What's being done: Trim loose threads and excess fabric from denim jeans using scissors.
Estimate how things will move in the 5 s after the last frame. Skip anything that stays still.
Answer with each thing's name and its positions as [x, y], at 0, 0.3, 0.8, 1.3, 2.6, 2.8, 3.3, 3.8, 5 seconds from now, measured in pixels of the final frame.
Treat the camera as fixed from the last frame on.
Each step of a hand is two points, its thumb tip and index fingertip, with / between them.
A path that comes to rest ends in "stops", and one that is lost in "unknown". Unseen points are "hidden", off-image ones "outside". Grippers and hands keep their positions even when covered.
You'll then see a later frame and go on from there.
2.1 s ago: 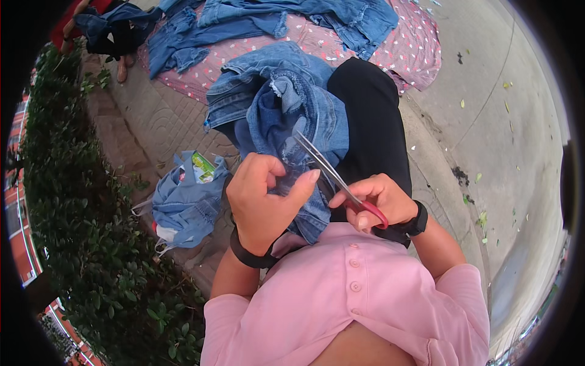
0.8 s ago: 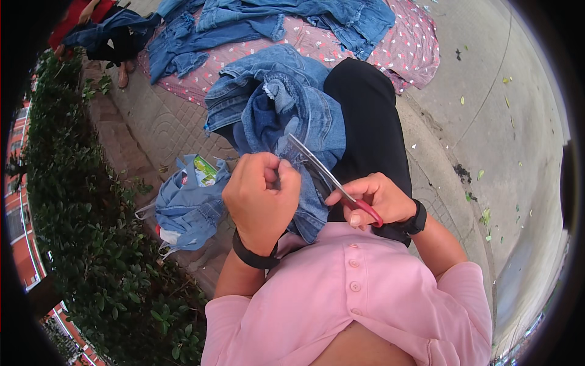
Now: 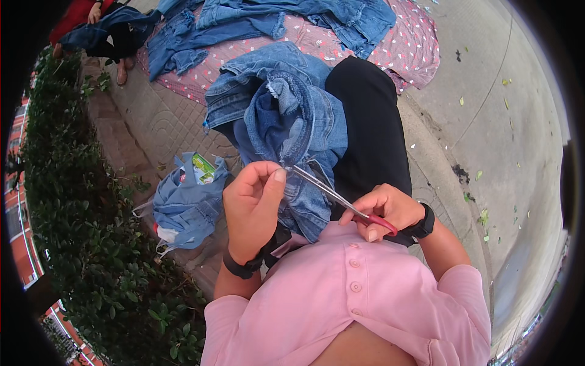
red-handled scissors: [344, 201] [338, 202] [317, 187] [309, 183] [328, 99] [330, 95] [317, 113] [339, 80] [357, 72]
right hand: [365, 240]/[346, 223] [359, 240]/[339, 223] [332, 225]/[317, 213] [329, 224]/[310, 205] [303, 134]/[310, 105] [305, 128]/[311, 102] [297, 136]/[301, 114] [315, 100]/[316, 79] [343, 104]/[334, 83]

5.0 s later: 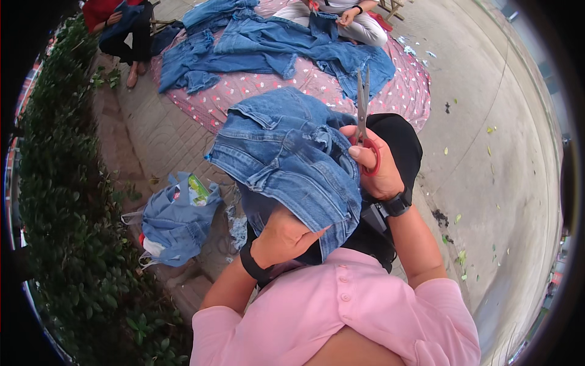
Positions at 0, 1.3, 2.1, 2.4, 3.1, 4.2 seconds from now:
red-handled scissors: [362, 124] [368, 137] [352, 145] [348, 151] [338, 150] [293, 111]
blue denim jeans: [291, 165] [294, 164] [284, 151] [284, 148] [304, 145] [302, 164]
left hand: [324, 226]/[333, 214] [285, 209]/[274, 211] [334, 174]/[331, 164] [331, 172]/[330, 168] [306, 173]/[306, 173] [280, 181]/[276, 180]
right hand: [348, 150]/[341, 132] [354, 157]/[350, 144] [346, 176]/[339, 161] [344, 179]/[338, 167] [332, 179]/[327, 167] [285, 120]/[287, 99]

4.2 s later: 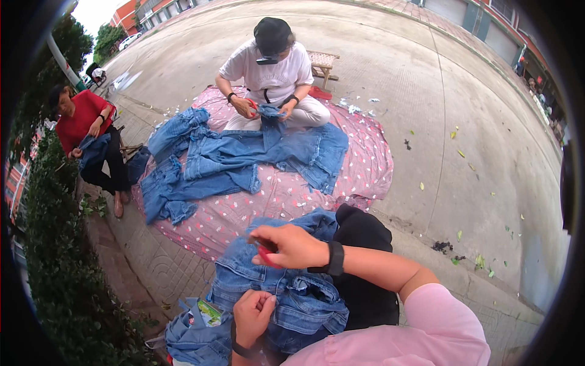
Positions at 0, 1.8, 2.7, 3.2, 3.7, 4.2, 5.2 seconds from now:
red-handled scissors: [261, 247] [229, 260] [240, 256] [230, 269] [235, 261] [256, 249] [252, 230]
blue denim jeans: [285, 284] [286, 288] [282, 286] [283, 292] [280, 283] [280, 284] [276, 296]
left hand: [274, 299]/[270, 299] [273, 294]/[268, 296] [281, 291]/[275, 294] [282, 291]/[277, 290] [284, 288]/[276, 295] [284, 292]/[278, 295] [236, 275]/[235, 262]
right hand: [258, 258]/[253, 238] [246, 271]/[236, 256] [252, 266]/[241, 250] [249, 276]/[235, 261] [254, 267]/[240, 254] [253, 254]/[243, 241] [266, 258]/[243, 248]

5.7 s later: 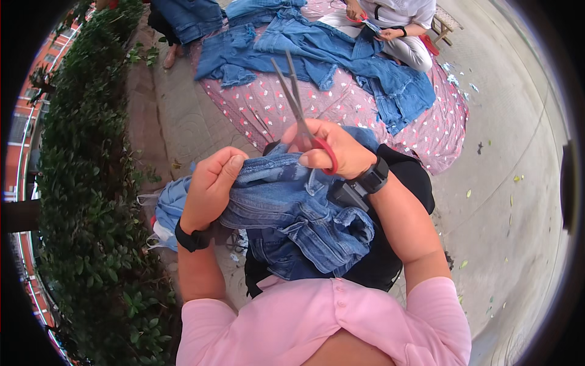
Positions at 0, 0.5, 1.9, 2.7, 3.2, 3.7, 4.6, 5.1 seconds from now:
red-handled scissors: [303, 126] [262, 132] [267, 121] stops
blue denim jeans: [294, 203] [295, 206] [312, 200] [315, 199] [312, 198] stops
left hand: [240, 156]/[246, 166] [239, 154]/[237, 157] [257, 183]/[253, 177] [259, 160]/[259, 139] [255, 159]/[249, 149] [251, 159]/[241, 157] [254, 158]/[248, 151] [245, 159]/[236, 158]
right hand: [301, 160]/[285, 140] [270, 166]/[257, 147] [270, 156]/[259, 136] stops

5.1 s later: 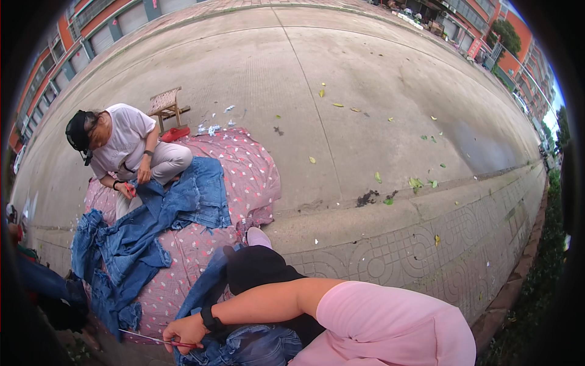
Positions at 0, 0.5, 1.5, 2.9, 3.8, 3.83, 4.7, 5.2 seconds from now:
blue denim jeans: [236, 341] [236, 341] [241, 350] [223, 361] stops
left hand: outside outside/[178, 364] outside [186, 365]/[180, 360] [189, 364]/[189, 363] [189, 365]/[189, 365] outside [194, 362]/[189, 364]
right hand: [187, 354]/[173, 352] [186, 354]/[173, 351] [188, 351]/[177, 348] [195, 350]/[180, 346] [200, 353]/[185, 352] stops

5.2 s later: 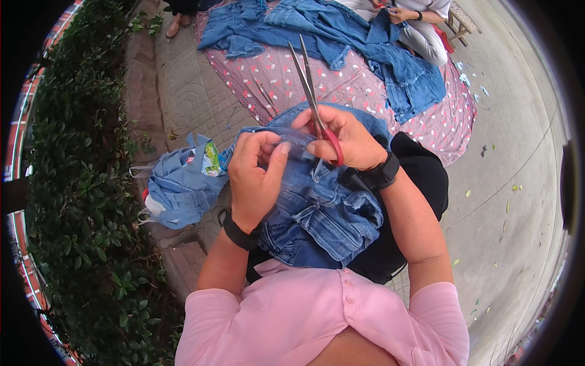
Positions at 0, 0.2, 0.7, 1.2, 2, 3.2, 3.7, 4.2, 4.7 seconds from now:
red-handled scissors: [314, 110] [316, 110] [314, 112] [315, 110] [316, 111] [331, 118] [341, 117] [340, 176] [334, 184]
left hand: [284, 146]/[277, 140] [282, 145]/[277, 141] [281, 149]/[276, 148] [271, 152]/[270, 151] [279, 147]/[273, 135] [291, 142]/[282, 127] [285, 137]/[284, 140] [275, 143]/[278, 142] [274, 144]/[277, 145]
right hand: [312, 151]/[298, 128] [312, 152]/[298, 128] [310, 154]/[296, 129] [311, 155]/[298, 129] [312, 153]/[300, 131] [317, 155]/[313, 130] [324, 153]/[324, 127] [343, 215]/[333, 199] [342, 215]/[332, 211]

